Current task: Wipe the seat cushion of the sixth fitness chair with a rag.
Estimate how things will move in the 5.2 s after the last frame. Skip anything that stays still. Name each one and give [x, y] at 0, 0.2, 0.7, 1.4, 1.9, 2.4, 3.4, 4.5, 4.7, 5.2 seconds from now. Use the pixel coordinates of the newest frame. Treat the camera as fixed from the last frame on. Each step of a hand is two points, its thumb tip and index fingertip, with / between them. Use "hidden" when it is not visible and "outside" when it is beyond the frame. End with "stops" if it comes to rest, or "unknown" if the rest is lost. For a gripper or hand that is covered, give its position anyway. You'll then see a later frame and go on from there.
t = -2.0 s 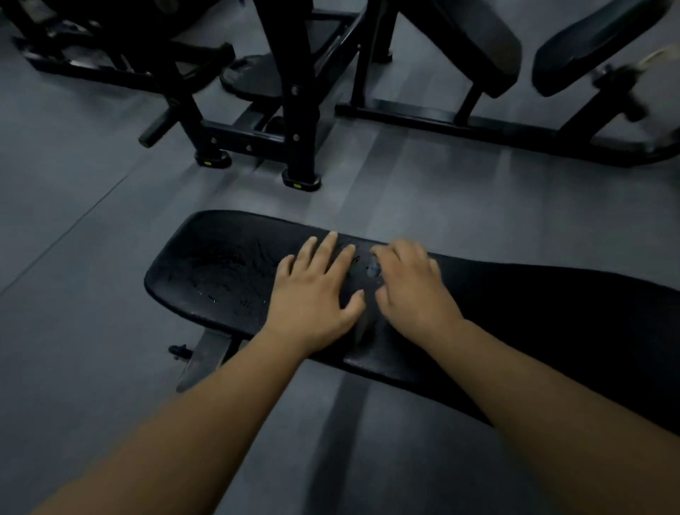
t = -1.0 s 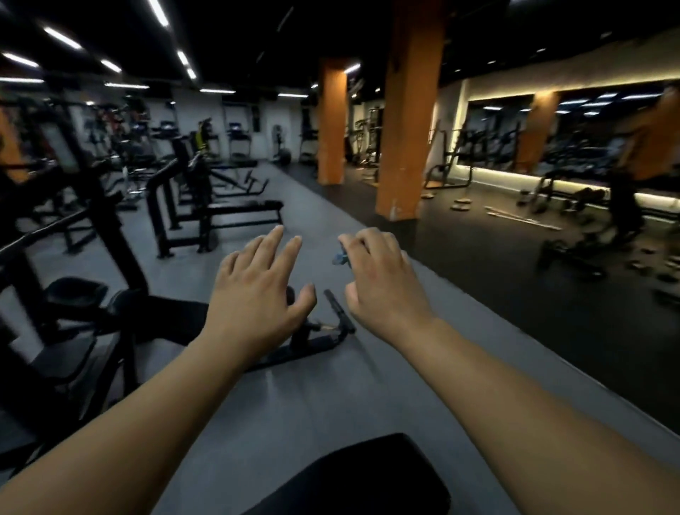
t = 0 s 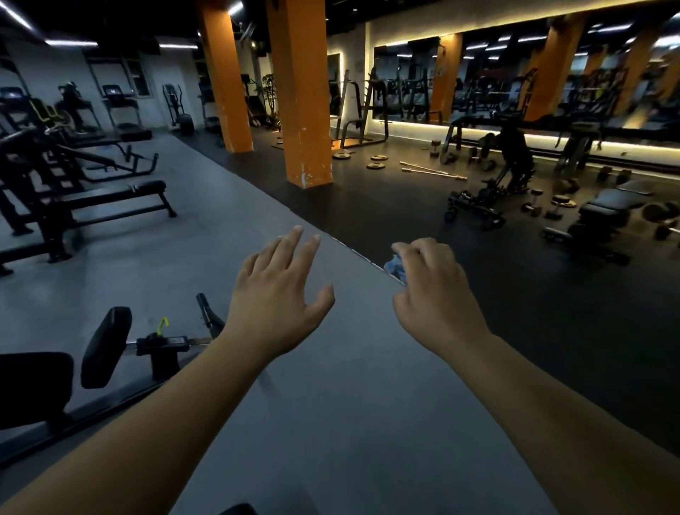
small gray-blue rag: [395, 268] [380, 221] [338, 171] [280, 149] [260, 138] [225, 130] [202, 122] [192, 115] [190, 113] [179, 110]
left hand: [330, 282]/[314, 236] [324, 228]/[310, 197] [316, 170]/[307, 154] [267, 148]/[257, 140] [251, 137]/[244, 131] [217, 130]/[211, 124] [194, 124]/[190, 119] [185, 115]/[182, 111] [183, 113]/[181, 109] [176, 110]/[173, 107]
right hand: [411, 293]/[400, 250] [389, 239]/[381, 208] [343, 180]/[338, 162] [286, 154]/[280, 145] [263, 142]/[259, 134] [229, 133]/[224, 128] [205, 122]/[202, 120] [195, 116]/[192, 113] [192, 114]/[189, 111] [182, 111]/[179, 108]

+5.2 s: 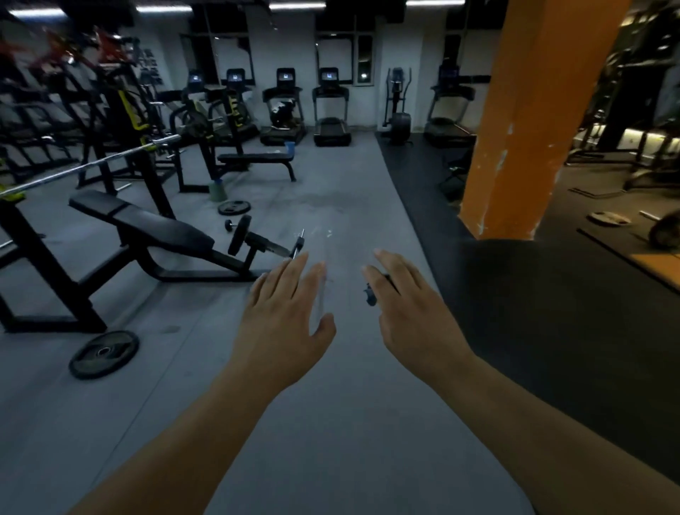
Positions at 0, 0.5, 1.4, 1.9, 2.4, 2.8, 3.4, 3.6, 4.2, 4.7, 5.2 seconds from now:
small gray-blue rag: [371, 294] [356, 178] [328, 134] [314, 127] [287, 121] [271, 120] [237, 126] [229, 131] [218, 159] [210, 179] hidden
royal blue rag: hidden hidden [217, 181] [217, 181] [217, 181] [217, 181] [217, 181] [217, 181] [217, 181] [219, 181] [217, 160]
left hand: [329, 313]/[316, 263] [330, 172]/[326, 153] [314, 132]/[309, 123] [304, 123]/[299, 117] [281, 117]/[276, 112] [268, 115]/[262, 112] [232, 123]/[226, 120] [226, 128]/[220, 125] [216, 156]/[211, 157] [217, 181]/[216, 181] [217, 159]/[216, 158]
right hand: [389, 307]/[371, 271] [360, 174]/[354, 160] [331, 128]/[327, 124] [318, 124]/[313, 119] [291, 119]/[286, 114] [275, 118]/[270, 114] [241, 124]/[236, 120] [233, 128]/[228, 126] [221, 156]/[216, 154] [214, 177]/[211, 177] [219, 160]/[213, 157]

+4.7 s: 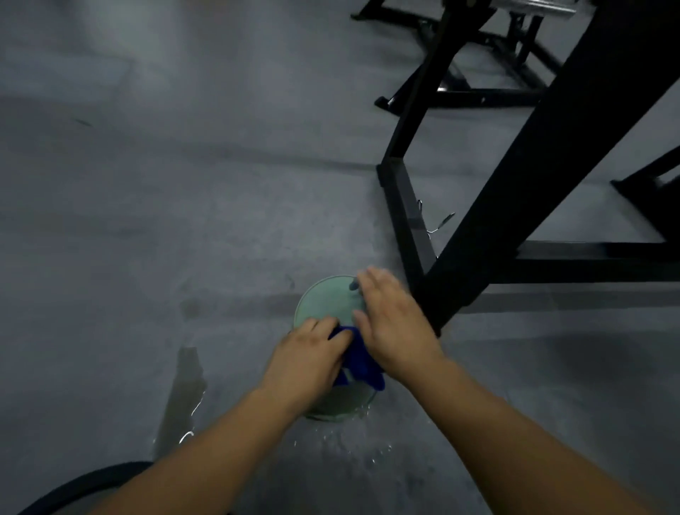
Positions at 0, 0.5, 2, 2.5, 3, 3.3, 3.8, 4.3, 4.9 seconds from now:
small gray-blue rag: [355, 285] hidden [373, 324] stops
royal blue rag: [358, 359] [497, 305] hidden hidden hidden hidden hidden hidden hidden
left hand: [339, 358]/[343, 341] [468, 325]/[485, 279] unknown
right hand: [358, 312]/[358, 285] [490, 353]/[508, 211] unknown

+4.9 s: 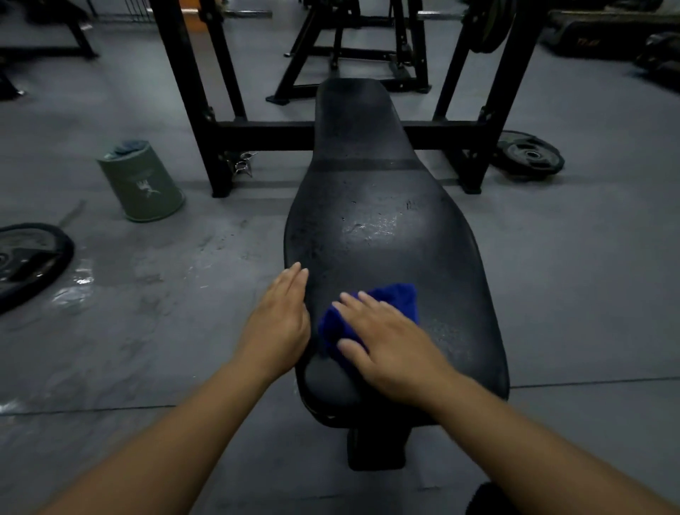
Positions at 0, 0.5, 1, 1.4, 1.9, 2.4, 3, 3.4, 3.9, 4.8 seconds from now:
royal blue rag: [370, 314] [448, 308] [409, 261] [386, 239] [367, 280] [351, 264] [378, 281] [423, 247] [395, 259] [402, 229]
left hand: [299, 301]/[301, 268] [328, 305]/[334, 268] [334, 299]/[328, 273] [333, 291]/[328, 275] [363, 290]/[354, 266] [350, 275]/[343, 247] [360, 258]/[364, 225] [371, 264]/[368, 235] [357, 238]/[351, 211] [353, 254]/[345, 235]
right hand: [340, 341]/[335, 296] [420, 314]/[422, 280] [374, 263]/[384, 239] [356, 244]/[364, 222] [427, 255]/[410, 235] [427, 275]/[417, 262] [376, 264]/[373, 239] [413, 241]/[420, 216] [392, 258]/[381, 229] [395, 230]/[397, 213]

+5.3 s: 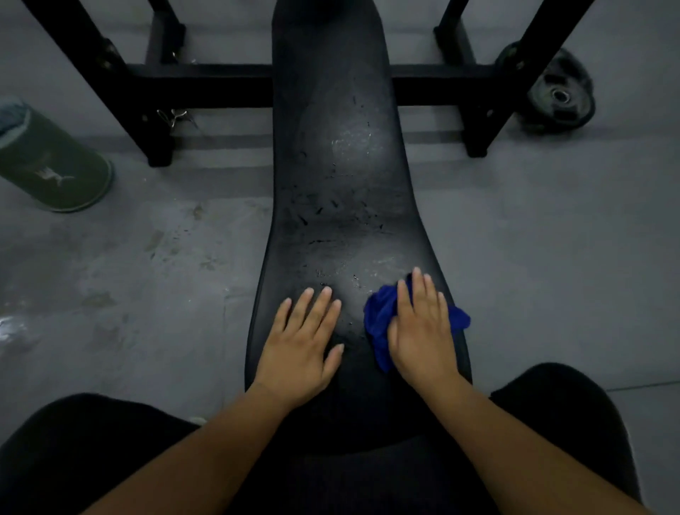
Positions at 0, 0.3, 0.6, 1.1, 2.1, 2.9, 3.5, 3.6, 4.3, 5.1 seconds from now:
royal blue rag: [404, 319] [404, 325] [393, 345] [380, 309] [388, 278] [339, 293] [335, 343] [321, 282] [345, 254] [355, 216]
left hand: [338, 343]/[332, 303] [338, 342]/[333, 303] [325, 330]/[322, 295] [319, 328]/[319, 291] [325, 284]/[324, 244] [341, 303]/[337, 263] [324, 352]/[334, 319] [314, 286]/[314, 257] [341, 263]/[338, 228] [358, 219]/[347, 189]
right hand: [396, 319]/[405, 284] [406, 327]/[397, 293] [378, 362]/[365, 325] [365, 310]/[370, 277] [380, 280]/[376, 247] [359, 254]/[344, 225] [377, 275]/[361, 255] [374, 282]/[359, 261] [378, 259]/[370, 239] [391, 266]/[387, 246]

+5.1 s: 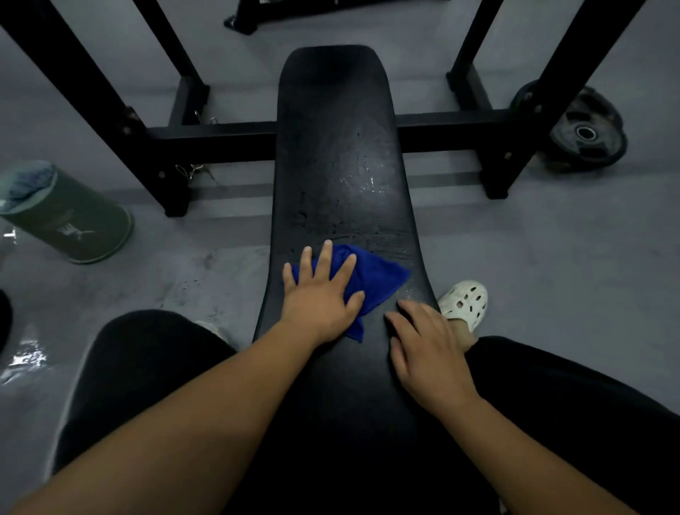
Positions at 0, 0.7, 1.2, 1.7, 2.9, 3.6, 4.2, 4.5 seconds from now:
royal blue rag: [356, 282] [362, 251] [361, 272] [357, 190] [379, 193] [365, 188] [365, 184] [374, 164]
left hand: [358, 287]/[347, 252] [319, 280]/[314, 246] [314, 281]/[313, 249] [315, 286]/[310, 253] [328, 208]/[322, 187] [324, 211]/[321, 188] [325, 206]/[322, 185] [329, 191]/[325, 169]
right hand: [397, 341]/[393, 316] [338, 265]/[344, 231] [355, 292]/[360, 279] [343, 198]/[359, 165] [381, 197]/[376, 179] [360, 200]/[351, 185] [350, 194]/[346, 181] [360, 172]/[360, 156]

